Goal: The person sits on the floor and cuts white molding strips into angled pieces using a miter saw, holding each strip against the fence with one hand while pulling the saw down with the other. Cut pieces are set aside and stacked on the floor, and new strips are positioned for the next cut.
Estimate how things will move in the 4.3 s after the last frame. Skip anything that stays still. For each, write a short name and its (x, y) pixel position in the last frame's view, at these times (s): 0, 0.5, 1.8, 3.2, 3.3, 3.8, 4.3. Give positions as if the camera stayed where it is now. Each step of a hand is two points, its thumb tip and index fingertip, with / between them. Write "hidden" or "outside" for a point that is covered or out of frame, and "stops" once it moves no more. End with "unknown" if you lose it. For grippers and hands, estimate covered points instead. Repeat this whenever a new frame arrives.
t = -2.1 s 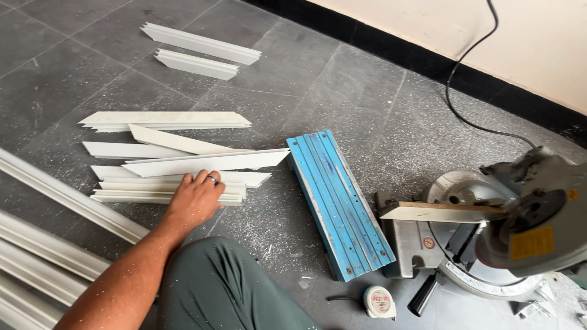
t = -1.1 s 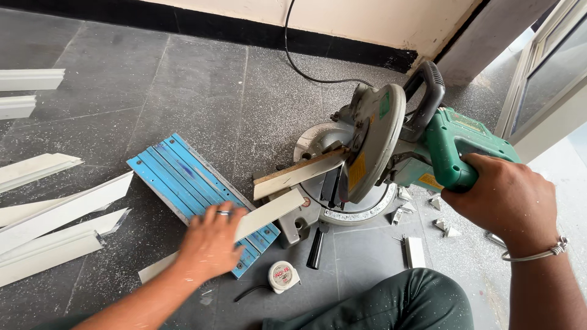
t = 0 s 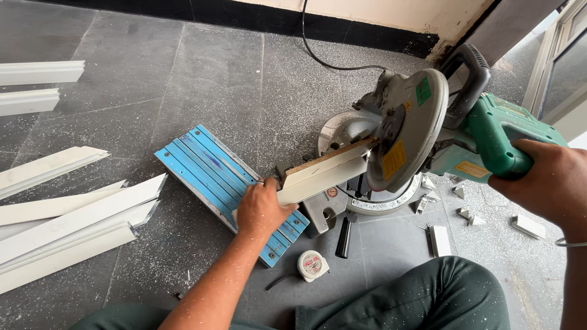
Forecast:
green and gray miter saw: (417, 138) (417, 136) (435, 117) (431, 134) (431, 134) (436, 131) (424, 145)
white molding strip: (301, 190) (309, 187) (312, 192) (321, 190) stops
left hand: (295, 207)/(273, 188) (306, 203)/(277, 182) (296, 212)/(278, 189) (312, 207)/(290, 193) stops
right hand: (494, 186)/(509, 158) (496, 184)/(508, 160) (541, 136)/(556, 111) (517, 175)/(538, 138) (517, 175)/(538, 139) (528, 164)/(544, 135) (496, 195)/(519, 162)

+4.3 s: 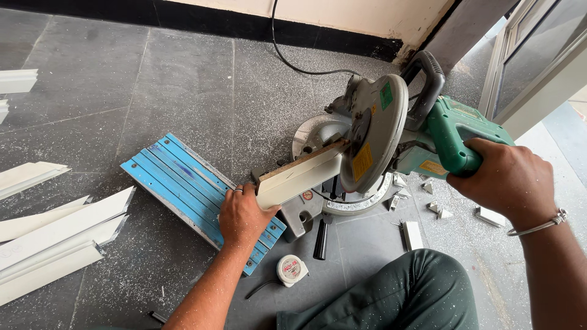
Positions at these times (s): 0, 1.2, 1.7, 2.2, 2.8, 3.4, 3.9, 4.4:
green and gray miter saw: (383, 139) (387, 142) (387, 144) (385, 147) (388, 154) (404, 146) stops
white molding strip: (285, 190) (289, 192) (289, 192) (290, 194) (292, 194) (172, 169) (237, 214) (248, 222)
left hand: (278, 208)/(253, 195) (280, 209)/(257, 196) (281, 209)/(258, 196) (282, 208)/(259, 196) (284, 211)/(261, 196) (163, 196)/(205, 199) (268, 220)/(270, 223) (236, 240)/(225, 216)
right hand: (450, 184)/(469, 151) (447, 186)/(464, 156) (444, 190)/(460, 160) (439, 198)/(453, 170) (437, 196)/(451, 179) (466, 184)/(479, 160) (468, 182)/(483, 156) (469, 180)/(485, 156)

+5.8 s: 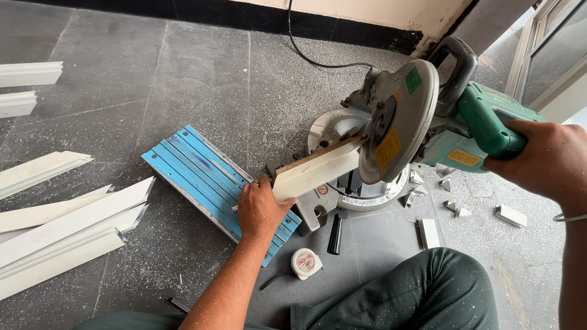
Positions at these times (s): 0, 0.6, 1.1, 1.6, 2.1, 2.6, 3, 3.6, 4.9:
green and gray miter saw: (405, 128) (406, 129) (404, 132) (402, 136) (402, 136) (403, 141) (400, 143) (400, 146) (413, 122)
white molding strip: (298, 183) (298, 184) (299, 184) (299, 184) (299, 184) (300, 186) (299, 187) (299, 186) (49, 223)
left hand: (294, 201)/(270, 189) (294, 201)/(270, 188) (294, 200)/(270, 188) (295, 202)/(272, 189) (295, 202)/(271, 188) (296, 203)/(272, 189) (295, 203)/(272, 190) (293, 204)/(269, 192) (25, 250)/outside
right hand: (490, 169)/(503, 136) (489, 175)/(508, 140) (482, 179)/(500, 144) (472, 185)/(494, 150) (471, 187)/(492, 151) (465, 191)/(482, 160) (457, 198)/(474, 170) (454, 196)/(470, 172) unknown

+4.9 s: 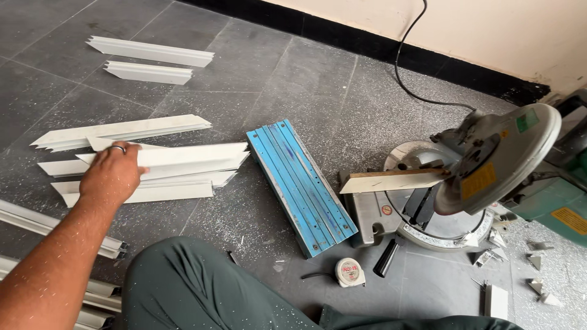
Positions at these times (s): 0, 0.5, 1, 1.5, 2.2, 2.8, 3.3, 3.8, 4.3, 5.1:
green and gray miter saw: (500, 163) (500, 163) (508, 171) (511, 173) (513, 173) (496, 175) (494, 176) (488, 181) (486, 183) (480, 190)
white molding strip: (165, 156) (230, 135) stops
white molding strip: (142, 193) (141, 203) (176, 201) (314, 214) (366, 200) (364, 196) (366, 197) (363, 199) stops
left hand: (149, 167)/(136, 144) (163, 205)/(168, 191) (193, 203)/(187, 189) (331, 225)/(339, 198) (353, 213)/(340, 188) (355, 210)/(337, 192) (357, 212)/(340, 187) (357, 214)/(339, 192) stops

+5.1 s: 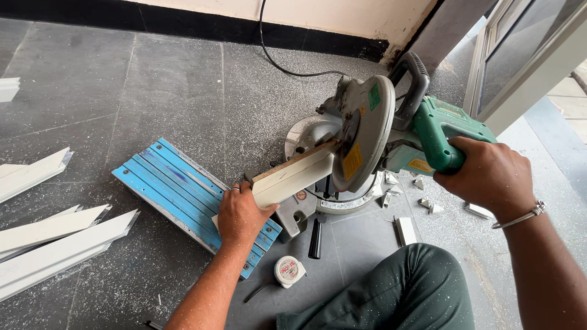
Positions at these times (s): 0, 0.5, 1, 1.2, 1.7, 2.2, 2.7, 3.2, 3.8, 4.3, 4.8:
green and gray miter saw: (372, 139) (373, 141) (374, 142) (374, 143) (373, 147) (376, 151) (375, 154) (391, 139) (396, 141) (393, 138) (390, 138)
white molding strip: (277, 191) (278, 194) (278, 194) (279, 193) (279, 195) (281, 197) (282, 198) (221, 236) (243, 220) (291, 225) (292, 203)
left hand: (276, 207)/(250, 191) (277, 208)/(250, 192) (277, 208)/(250, 192) (277, 208)/(251, 192) (278, 209)/(250, 191) (279, 210)/(253, 193) (283, 212)/(255, 196) (204, 236)/(212, 248) (278, 220)/(284, 228) (270, 249)/(257, 213) (276, 227)/(269, 205)
right hand: (435, 181)/(451, 149) (435, 182)/(452, 151) (434, 183)/(451, 154) (433, 183)/(449, 155) (428, 191)/(443, 168) (428, 196)/(442, 178) (425, 195)/(433, 185) (460, 170)/(472, 147) (463, 170)/(473, 147) (460, 168)/(474, 144) (461, 167)/(473, 142)

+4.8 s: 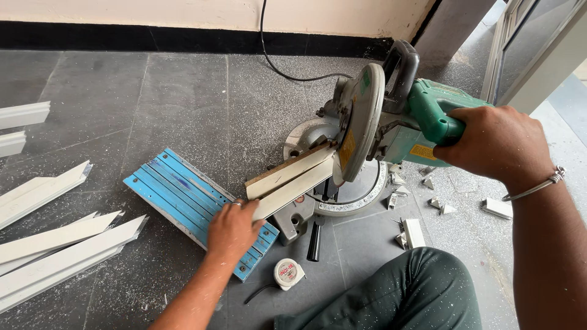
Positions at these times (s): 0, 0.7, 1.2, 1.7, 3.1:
green and gray miter saw: (369, 130) (363, 131) (361, 131) (359, 131) (352, 138)
white molding strip: (277, 200) (263, 199) (265, 195) stops
left hand: (262, 223)/(255, 201) (254, 218)/(237, 200) (258, 213)/(237, 198) (256, 211)/(233, 200) (255, 212)/(232, 200)
right hand: (442, 156)/(454, 129) (442, 159)/(455, 127) (437, 160)/(450, 128) (436, 164)/(450, 132) (416, 178)/(432, 145)

